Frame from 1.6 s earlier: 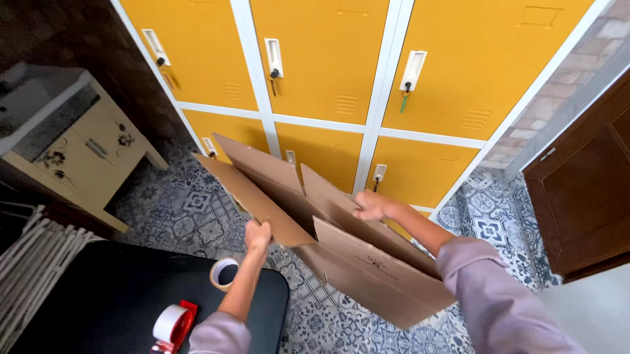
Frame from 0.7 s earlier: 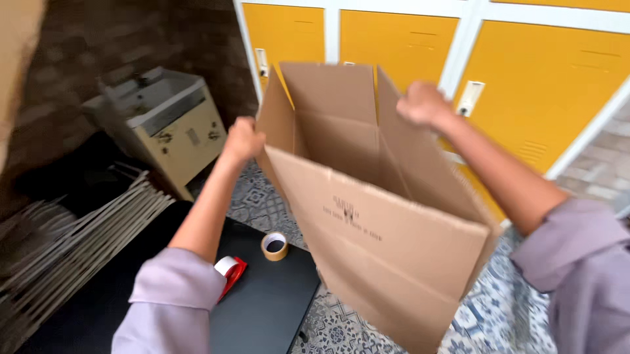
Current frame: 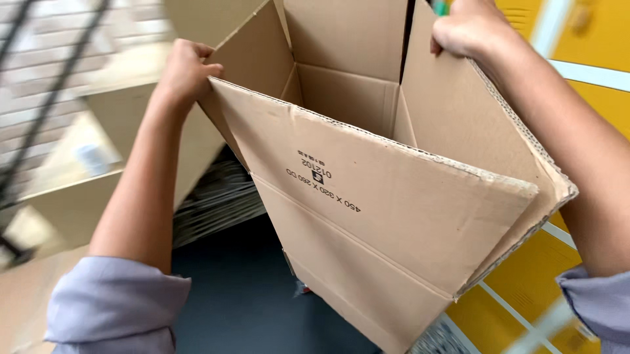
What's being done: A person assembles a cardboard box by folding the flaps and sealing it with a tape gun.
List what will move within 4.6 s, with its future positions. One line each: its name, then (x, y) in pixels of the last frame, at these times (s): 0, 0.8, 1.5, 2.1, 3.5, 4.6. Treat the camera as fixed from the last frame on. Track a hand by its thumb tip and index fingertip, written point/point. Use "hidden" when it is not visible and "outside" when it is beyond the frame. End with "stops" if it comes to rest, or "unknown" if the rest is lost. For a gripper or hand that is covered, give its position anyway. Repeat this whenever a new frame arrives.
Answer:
brown cardboard box: (364, 167) (226, 214) (202, 225) (195, 217) (197, 218) (191, 214)
left hand: (216, 75)/(216, 77) (72, 164)/(66, 157) (83, 195)/(68, 191) (92, 183)/(85, 157) (57, 206)/(43, 186) (170, 204)/(165, 216)
right hand: (433, 50)/(445, 41) (252, 116)/(258, 107) (236, 141)/(244, 140) (234, 161)/(236, 129) (264, 135)/(265, 112) (200, 213)/(205, 189)

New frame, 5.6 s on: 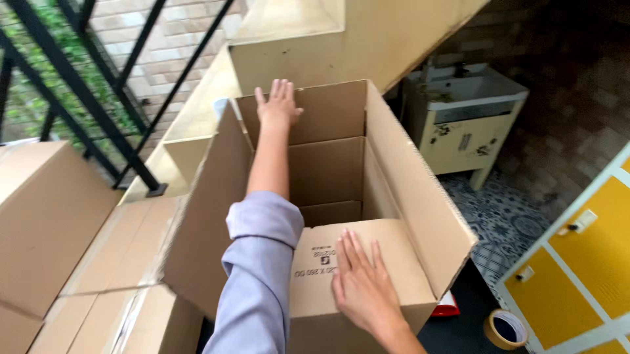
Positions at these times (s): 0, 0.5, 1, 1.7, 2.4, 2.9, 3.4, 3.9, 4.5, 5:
brown cardboard box: (320, 221) (322, 226) (324, 234) (321, 246) (321, 248) (324, 251) (330, 247) (330, 241) (324, 238) (294, 253)
left hand: (300, 109)/(289, 82) (290, 130)/(282, 99) (309, 196)/(295, 181) (307, 197)/(297, 182) (195, 91)/(188, 87) (281, 181)/(279, 173) (301, 184)/(300, 170) (313, 162)/(310, 150) (307, 150)/(301, 149) (229, 176)/(218, 180)
right hand: (334, 272)/(339, 238) (336, 276)/(340, 242) (344, 282)/(332, 247) (386, 174)/(385, 160) (337, 206)/(343, 186) (337, 208)/(343, 190) (320, 249)/(326, 222) (306, 286)/(310, 249) (309, 299)/(311, 262) (369, 263)/(339, 248)

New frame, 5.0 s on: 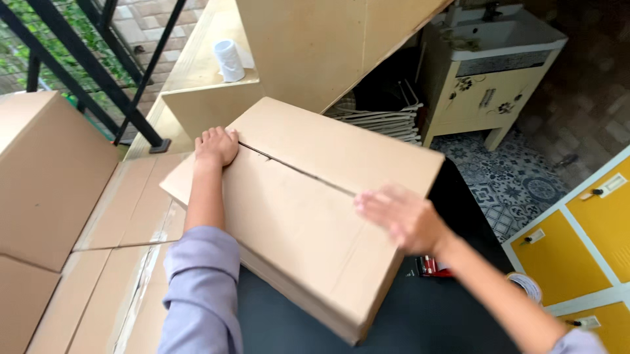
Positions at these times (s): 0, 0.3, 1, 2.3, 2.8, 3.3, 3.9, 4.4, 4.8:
brown cardboard box: (305, 211) (304, 212) (337, 210) (327, 212) (324, 210) (320, 204) (319, 205) (317, 207) (318, 213)
red tape gun with clear tape: (433, 266) (433, 266) (433, 266) (433, 266) (433, 266) (433, 266) (449, 267) (478, 218) (379, 119)
left hand: (234, 129)/(221, 133) (221, 139)/(208, 145) (231, 169)/(209, 174) (345, 180)/(337, 155) (343, 180)/(335, 156) (344, 180)/(336, 155) (341, 182)/(334, 157) stops
right hand: (390, 224)/(357, 208) (382, 199)/(376, 180) (420, 153)/(416, 130) (351, 179)/(350, 155) (349, 178)/(349, 154) (456, 167)/(448, 152) (453, 279)/(449, 250) (476, 214)/(476, 204) (481, 113)/(475, 77)

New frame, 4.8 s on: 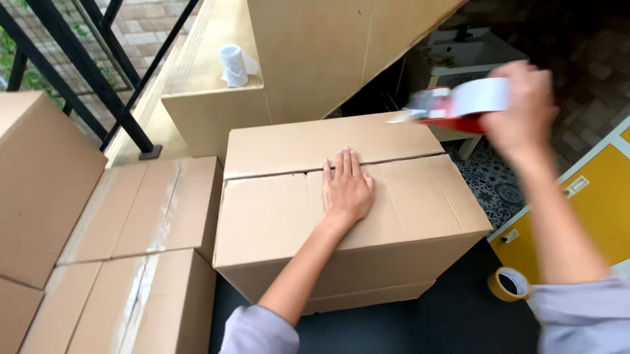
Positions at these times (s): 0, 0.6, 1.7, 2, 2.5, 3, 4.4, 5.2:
red tape gun with clear tape: (463, 106) (354, 137) (308, 124) (287, 110) (245, 146) (224, 161) (218, 164) (223, 167)
left hand: (366, 177)/(352, 153) (336, 186)/(335, 169) (289, 161)/(290, 163) (269, 151)/(272, 155) (208, 166)/(212, 173) (194, 175)/(197, 187) (196, 152)/(212, 146) (194, 198)/(217, 189)
right hand: (497, 115)/(494, 83) (383, 140)/(376, 117) (328, 109)/(358, 80) (317, 99)/(312, 81) (273, 147)/(266, 122) (258, 164)/(246, 135) (248, 174)/(238, 139) (246, 178)/(239, 141)

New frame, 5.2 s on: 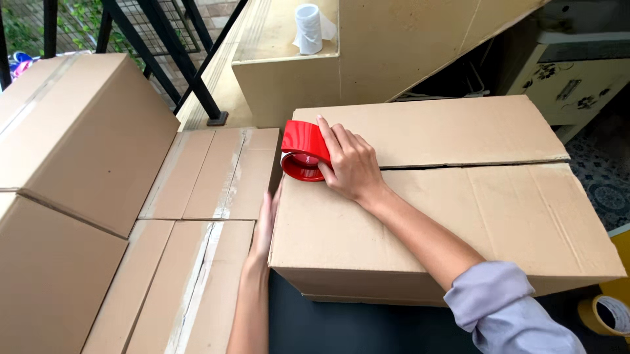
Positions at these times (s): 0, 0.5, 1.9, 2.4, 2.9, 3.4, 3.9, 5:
red tape gun with clear tape: (305, 151) (304, 153) (588, 176) (589, 176) (585, 180) (558, 181) outside outside
left hand: (270, 183)/(291, 171) (327, 194)/(281, 124) (300, 144)/(292, 124) (397, 130)/(371, 112) (625, 126)/(571, 94) (626, 129)/(573, 96) (609, 210)/outside (588, 209)/(610, 139)
right hand: (321, 160)/(318, 118) (321, 159)/(317, 122) (537, 177)/(557, 168) (554, 175)/(565, 173) (555, 170)/(558, 166) (537, 174)/(540, 172) (613, 172)/(607, 171) (575, 209)/(618, 130)

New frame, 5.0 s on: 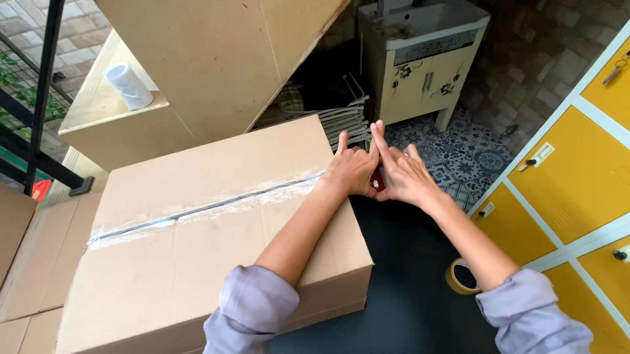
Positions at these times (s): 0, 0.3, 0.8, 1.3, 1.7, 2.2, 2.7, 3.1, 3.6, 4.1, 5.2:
brown cardboard box: (219, 234) (219, 234) (219, 234) (219, 234) (219, 234) (219, 234) (219, 234) (219, 234) (219, 234) (219, 234) (215, 251)
red tape gun with clear tape: (380, 179) (378, 176) (381, 174) (375, 179) (368, 174) (375, 172) (406, 233) (418, 264) (401, 269) stops
left hand: (378, 199)/(376, 137) (366, 154)/(355, 162) (354, 161)/(350, 172) (356, 160)/(353, 170) (358, 162)/(356, 169) (352, 165)/(348, 166) (349, 171)/(344, 155) (351, 179)/(343, 134) (349, 135)/(327, 118) (346, 122)/(317, 114) (110, 200)/(99, 180)
right hand: (376, 200)/(376, 129) (375, 199)/(373, 161) (376, 195)/(374, 162) (365, 195)/(367, 163) (356, 197)/(367, 166) (367, 180)/(387, 154) (386, 249)/(395, 227) (391, 270)/(387, 254) (361, 223)/(360, 219) (332, 196)/(330, 172) (321, 211)/(334, 173)

